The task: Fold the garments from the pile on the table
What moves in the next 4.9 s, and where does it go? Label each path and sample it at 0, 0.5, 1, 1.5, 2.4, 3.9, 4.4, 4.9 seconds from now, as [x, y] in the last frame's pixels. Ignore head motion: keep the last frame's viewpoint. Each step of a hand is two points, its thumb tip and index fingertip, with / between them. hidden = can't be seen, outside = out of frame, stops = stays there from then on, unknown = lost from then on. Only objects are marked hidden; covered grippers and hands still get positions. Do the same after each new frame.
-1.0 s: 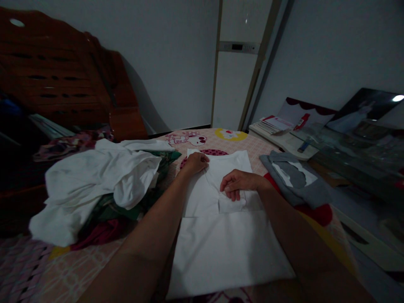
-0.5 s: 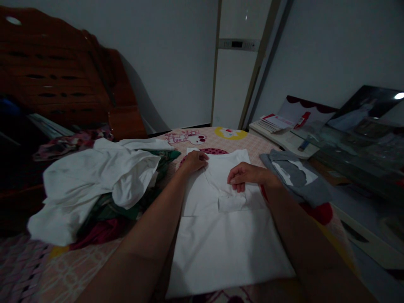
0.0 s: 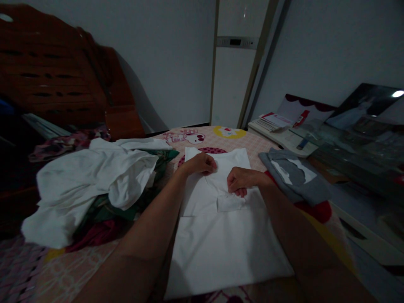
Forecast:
white T-shirt: [225, 220] [225, 220] [225, 220] [225, 220] [225, 220] [226, 218] [225, 218] [223, 207]
left hand: [216, 172]/[215, 171] [226, 202]/[232, 197] [226, 188]/[227, 186] [227, 187]/[227, 185] [228, 196]/[231, 194] [216, 160]/[214, 150] [211, 165]/[207, 151] [203, 171]/[204, 159]
right hand: [229, 192]/[234, 192] [241, 189]/[241, 188] [241, 193]/[243, 189] [232, 194]/[240, 189] [233, 191]/[238, 188] [234, 168]/[234, 158] [234, 167]/[235, 157] [243, 168]/[243, 163]

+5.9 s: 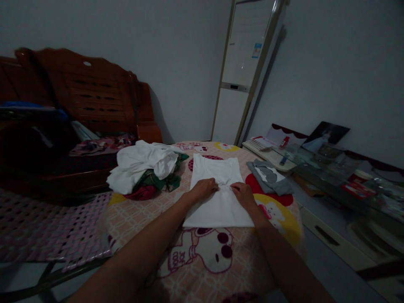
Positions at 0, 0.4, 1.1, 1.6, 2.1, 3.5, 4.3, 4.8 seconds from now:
white T-shirt: [220, 191] [220, 193] [220, 194] [220, 195] [219, 193] [219, 192] [220, 192] [219, 182]
left hand: [216, 189]/[216, 191] [214, 189]/[215, 191] [225, 191]/[229, 190] [225, 193]/[231, 193] [215, 191]/[219, 187] [209, 200]/[213, 197] [210, 187]/[214, 189] [208, 159]/[213, 159]
right hand: [233, 189]/[229, 188] [233, 189]/[229, 190] [235, 189]/[231, 188] [239, 189]/[235, 186] [232, 195]/[228, 193] [236, 199]/[232, 196] [238, 188]/[235, 188] [230, 160]/[229, 159]

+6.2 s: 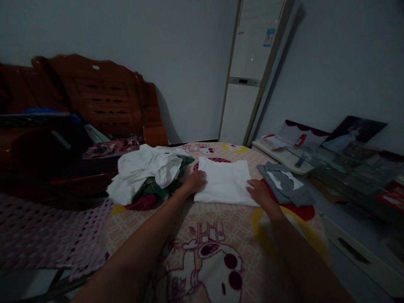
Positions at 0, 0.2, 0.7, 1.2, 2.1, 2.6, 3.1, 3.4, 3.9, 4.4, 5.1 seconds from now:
left hand: [204, 182]/[205, 175] [198, 183]/[198, 180] [206, 195]/[207, 180] [208, 193]/[211, 178] [202, 191]/[205, 184] [204, 185]/[203, 177] [216, 197]/[215, 182] [214, 195]/[213, 182] [210, 173]/[207, 166] [204, 164]/[198, 156] [206, 162]/[199, 151]
right hand: [248, 187]/[246, 183] [253, 187]/[253, 187] [253, 195]/[250, 189] [255, 195]/[249, 188] [256, 197]/[251, 192] [258, 186]/[255, 185] [238, 195]/[236, 183] [238, 194]/[238, 184] [237, 183]/[237, 177] [245, 169]/[246, 168] [243, 163]/[244, 162]

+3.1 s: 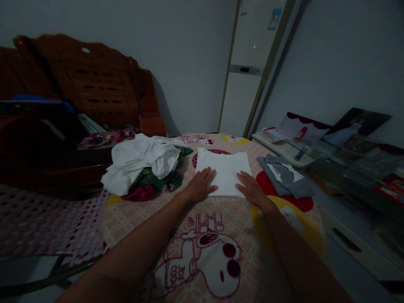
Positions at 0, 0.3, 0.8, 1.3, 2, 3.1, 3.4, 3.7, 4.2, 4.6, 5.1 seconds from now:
white T-shirt: [225, 173] [225, 173] [223, 175] [224, 178] [225, 177] [227, 178] [226, 182] stops
left hand: [215, 187]/[214, 173] [213, 186]/[212, 173] [209, 164]/[206, 157] [203, 155]/[196, 147] [205, 153]/[198, 142] [202, 166]/[204, 160] [199, 182]/[207, 180] [201, 172]/[202, 176] [220, 182]/[224, 173] stops
right hand: [237, 186]/[236, 175] [237, 185]/[237, 175] [236, 174]/[237, 168] [244, 160]/[245, 160] [243, 155]/[244, 153] [256, 169]/[256, 166] [255, 182]/[251, 181] [259, 171]/[255, 171] [237, 179]/[231, 173] [236, 181]/[231, 173] [226, 184]/[222, 173]

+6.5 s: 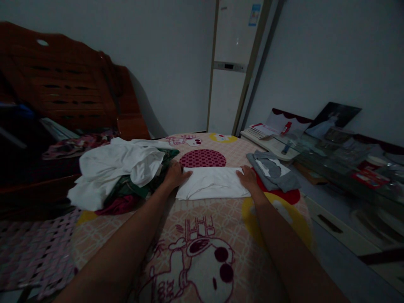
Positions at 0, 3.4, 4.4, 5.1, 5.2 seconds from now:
white T-shirt: [213, 183] [272, 168] [272, 172] stops
white garment: [143, 162] [143, 162] [143, 162] [171, 165] [182, 172]
right hand: [237, 171]/[237, 170] [295, 177]/[291, 180] [225, 179]/[228, 185] [220, 174]/[221, 185] [221, 174]/[222, 186]

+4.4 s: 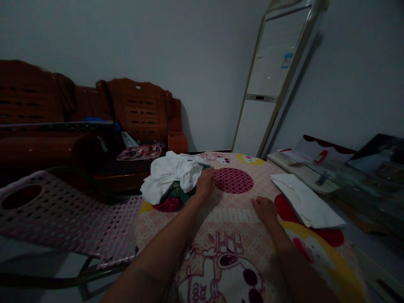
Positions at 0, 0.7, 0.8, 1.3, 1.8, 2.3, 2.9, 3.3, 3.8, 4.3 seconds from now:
white garment: [188, 171] [211, 177] [219, 185] [225, 188] [229, 194] [231, 194] [238, 190] [239, 191] stops
left hand: [213, 179]/[217, 171] [238, 194]/[246, 190] [247, 206]/[255, 202] [246, 198]/[249, 195] [213, 178]/[211, 183] [227, 174]/[222, 181] [228, 195]/[232, 190] [223, 195]/[229, 190] [218, 180]/[222, 179] [205, 172]/[209, 171]
right hand: [253, 199]/[255, 207] [251, 193]/[250, 205] [252, 193]/[251, 206] [255, 197]/[255, 200] [256, 197]/[256, 199] [253, 195]/[252, 198] [266, 192]/[266, 193] [269, 194]/[269, 195] [275, 193]/[276, 193] [285, 196]/[287, 195]

